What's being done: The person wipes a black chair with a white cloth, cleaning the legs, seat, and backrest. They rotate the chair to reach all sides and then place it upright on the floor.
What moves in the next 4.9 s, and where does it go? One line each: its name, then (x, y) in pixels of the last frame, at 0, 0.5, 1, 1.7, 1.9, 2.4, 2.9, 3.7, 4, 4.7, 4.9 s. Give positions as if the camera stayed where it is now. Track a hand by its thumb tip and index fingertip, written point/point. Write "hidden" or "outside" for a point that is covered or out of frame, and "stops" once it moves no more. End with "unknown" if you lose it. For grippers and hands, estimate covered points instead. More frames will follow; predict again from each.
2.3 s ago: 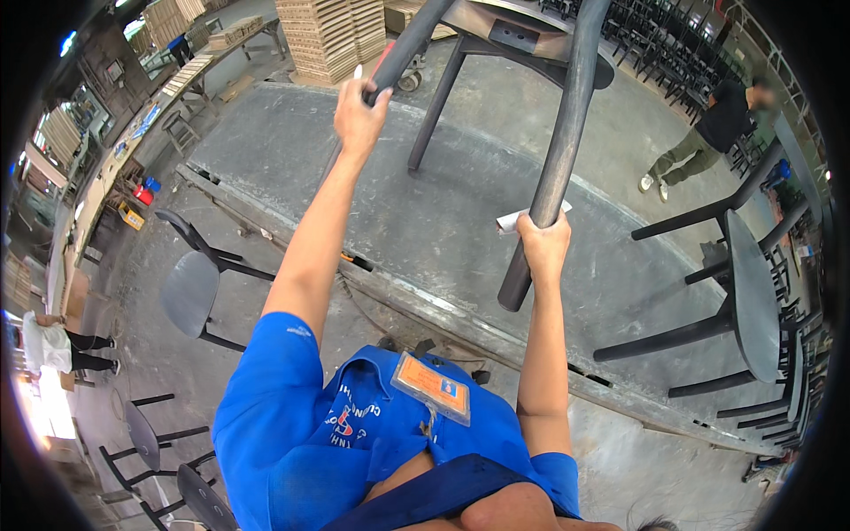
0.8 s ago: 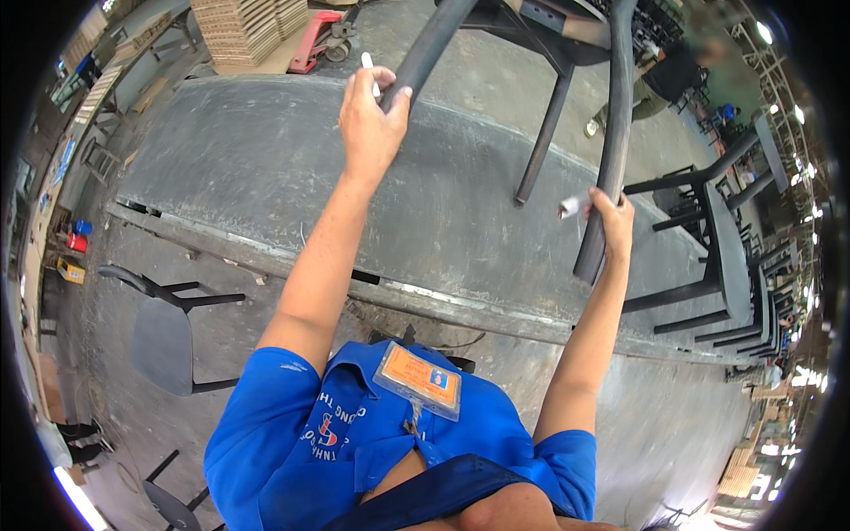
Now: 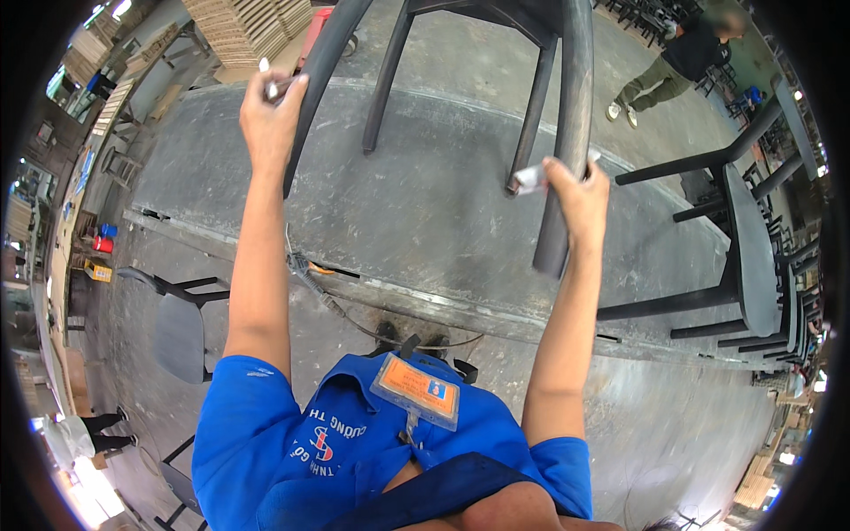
black wooden chair: (478, 16) (469, 4) (459, 4) outside outside (443, 1) (374, 43) (444, 52) (472, 21) outside (484, 1)
white chalk stick: (267, 74) (217, 205) (424, 136) (440, 138) (446, 139) (461, 141) (256, 273) (246, 167) (281, 104) (262, 179) (262, 189)
rolled white sanding cloth: (534, 178) (498, 249) (494, 257) (507, 247) (502, 250) (492, 256) (503, 237) (595, 236) (612, 210) (605, 161) (613, 180)
left hand: (303, 79)/(286, 78) (256, 188)/(246, 189) (446, 150)/(441, 140) (569, 55)/(573, 70) (564, 64)/(565, 78) (530, 180)/(478, 128) (334, 287)/(264, 255) (291, 185)/(256, 159) (317, 103)/(293, 94) (302, 186)/(272, 168) (302, 188)/(271, 175)
right hand: (548, 164)/(558, 159) (498, 260)/(517, 243) (500, 271)/(517, 256) (518, 252)/(532, 239) (513, 252)/(526, 241) (433, 278)/(454, 254) (463, 246)/(498, 222) (592, 241)/(603, 241) (616, 207)/(625, 214) (618, 142)/(623, 155) (610, 173)/(620, 178)

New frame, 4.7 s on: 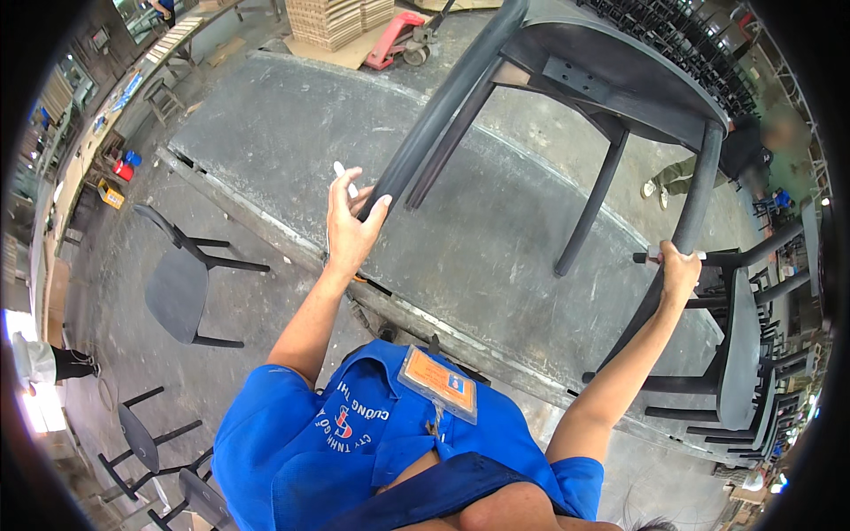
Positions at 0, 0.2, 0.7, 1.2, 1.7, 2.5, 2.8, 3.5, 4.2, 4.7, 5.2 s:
black wooden chair: (598, 82) (611, 92) (602, 134) (603, 155) (616, 122) (599, 97) (589, 110) (575, 116) (595, 106) (594, 99) (583, 126)
white chalk stick: (344, 178) (340, 187) (386, 64) (375, 61) (383, 51) (384, 97) (387, 87) (378, 95) (303, 212) (395, 264) (497, 367)
rolled white sanding cloth: (651, 258) (654, 276) (633, 326) (619, 338) (634, 305) (611, 330) (581, 361) (584, 351) (561, 366) (514, 378) (525, 333)
left hand: (384, 199)/(358, 171) (382, 201)/(352, 176) (454, 72)/(398, 48) (455, 88)/(396, 51) (453, 80)/(400, 44) (438, 126)/(403, 92) (439, 119)/(407, 86) (427, 127)/(396, 93) (339, 218)/(312, 197) (418, 273)/(405, 252) (528, 406)/(506, 359)
right hand: (667, 244)/(666, 255) (654, 271)/(659, 276) (615, 322)/(632, 319) (600, 336)/(616, 329) (619, 304)/(632, 301) (613, 328)/(617, 332) (587, 360)/(588, 365) (590, 354)/(594, 357) (561, 369)/(568, 372) (508, 385)/(521, 381) (465, 409)/(483, 379)

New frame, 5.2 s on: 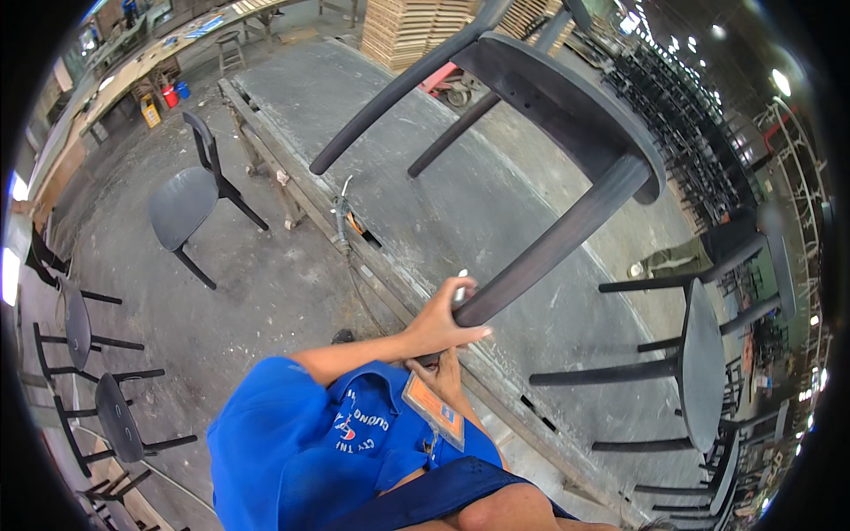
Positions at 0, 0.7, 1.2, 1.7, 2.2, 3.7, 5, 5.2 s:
black wooden chair: (558, 113) (518, 142) (592, 119) (614, 115) (604, 137) (621, 115) (613, 141) (596, 137)
white chalk stick: (461, 285) (304, 279) (365, 176) (422, 93) (435, 81) (351, 118) (406, 159) (513, 250)
rolled white sanding cloth: (490, 304) (510, 266) (586, 313) (611, 271) (582, 295) (529, 320) (565, 290) (577, 279)
left hand: (484, 332)/(470, 285) (355, 318)/(314, 278) (387, 198)/(373, 178) (450, 112)/(428, 92) (466, 90)/(438, 76) (379, 122)/(356, 108) (413, 176)/(416, 160) (515, 250)/(521, 237)
right hand: (417, 357)/(441, 335) (519, 265)/(524, 265) (592, 312)/(597, 317) (622, 266)/(624, 276) (594, 288)/(597, 296) (524, 323)/(535, 324) (565, 291)/(576, 297) (576, 283)/(590, 286)

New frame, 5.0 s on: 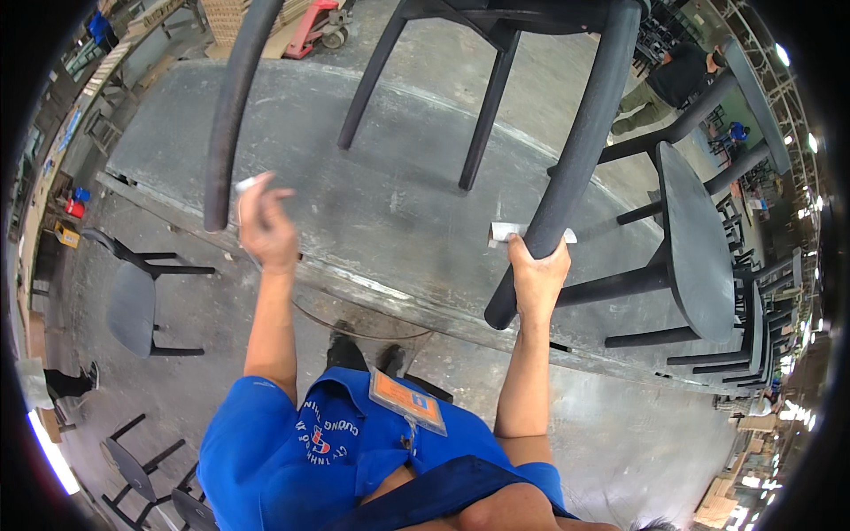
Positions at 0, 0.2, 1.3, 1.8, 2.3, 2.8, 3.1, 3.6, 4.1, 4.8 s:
black wooden chair: (505, 19) (478, 24) (501, 33) outside (420, 33) (345, 45) (283, 60) (302, 36) outside (264, 85)
white chalk stick: (248, 183) (439, 191) (476, 87) (305, 192) (166, 165) (159, 41) (133, 83) (147, 35) (224, 18) (149, 191)
rolled white sanding cloth: (511, 234) (522, 217) (520, 232) (504, 254) (401, 295) (301, 236) (509, 183) outside outside (611, 244)
left hand: (268, 195)/(260, 177) (441, 192)/(441, 173) (475, 96)/(478, 88) (310, 209)/(314, 201) (176, 161)/(181, 154) (160, 63)/(172, 49) (146, 98)/(161, 79) (159, 54)/(179, 36) (236, 22)/(247, 19) (160, 189)/(175, 180)
right hand: (512, 238)/(529, 235) (521, 225)/(542, 218) (518, 240)/(544, 238) (493, 270)/(521, 255) (396, 305)/(417, 297) (290, 253)/(312, 238) (475, 169)/(492, 176) outside outside (607, 246)/(627, 260)

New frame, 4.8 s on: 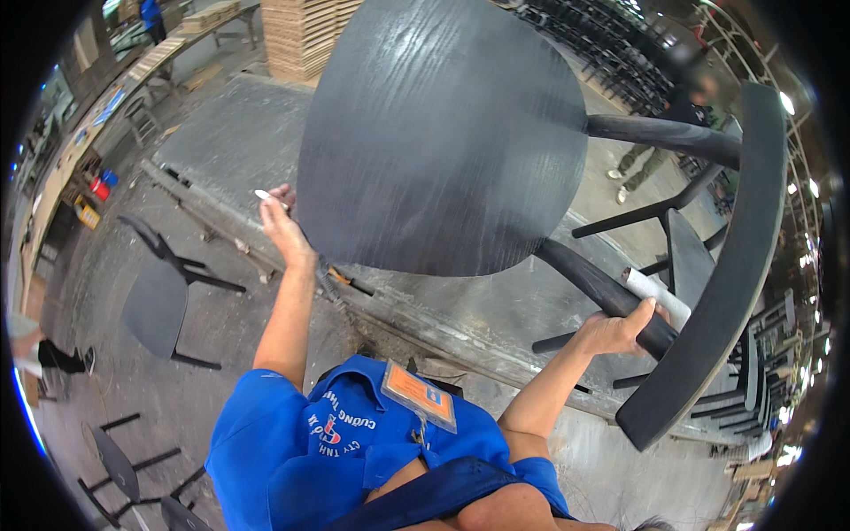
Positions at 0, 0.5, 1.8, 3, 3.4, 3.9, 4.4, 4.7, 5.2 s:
black wooden chair: (445, 146) (453, 156) (432, 150) (435, 161) (416, 141) (426, 171) (402, 155) (400, 160) (394, 155)
white chalk stick: (268, 198) (330, 325) (337, 307) stops
rolled white sanding cloth: (653, 295) (678, 246) (632, 324) (614, 335) (620, 330) (624, 342) (639, 311) stops
grey air blow gun with orange trigger: (327, 279) (327, 279) (239, 273) (429, 282) (506, 346) (343, 188) (299, 264) (273, 318) (268, 321)
left hand: (267, 198)/(281, 194) (334, 320)/(333, 320) (241, 269)/(254, 261) (429, 311)/(416, 278) (496, 415)/(498, 339) (431, 253)/(404, 191) (330, 290)/(303, 262) (280, 312)/(259, 289) (284, 322)/(268, 307)
right hand: (652, 295)/(661, 304) (678, 247)/(683, 252) (622, 331)/(630, 339) (594, 334)/(608, 336) (598, 325)/(606, 328) (594, 329)/(599, 333) (608, 298)/(617, 301) (607, 297)/(615, 301) (603, 297)/(607, 300)

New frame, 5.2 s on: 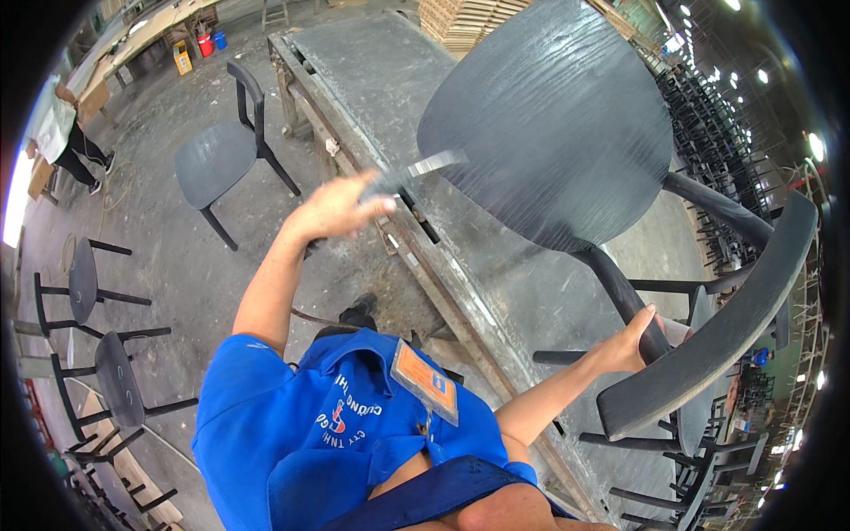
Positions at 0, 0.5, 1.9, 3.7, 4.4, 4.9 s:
black wooden chair: (551, 126) (549, 135) (569, 130) (549, 132) (571, 116) (549, 106)
rolled white sanding cloth: (673, 329) (680, 319) (694, 278) (664, 327) (645, 347) (650, 330)
grey air blow gun with orange trigger: (389, 182) (406, 198) (375, 159) hidden hidden hidden
left hand: (392, 197)/(374, 184) (407, 211)/(392, 187) (393, 161)/(396, 161) (565, 321)/(589, 325) (689, 337)/(746, 352) (652, 171)/(676, 149)
right hand: (653, 308)/(653, 314) (660, 295)/(687, 316) (673, 260)/(683, 270) (643, 323)/(648, 331) (624, 335)/(630, 341) (626, 324)/(635, 329)

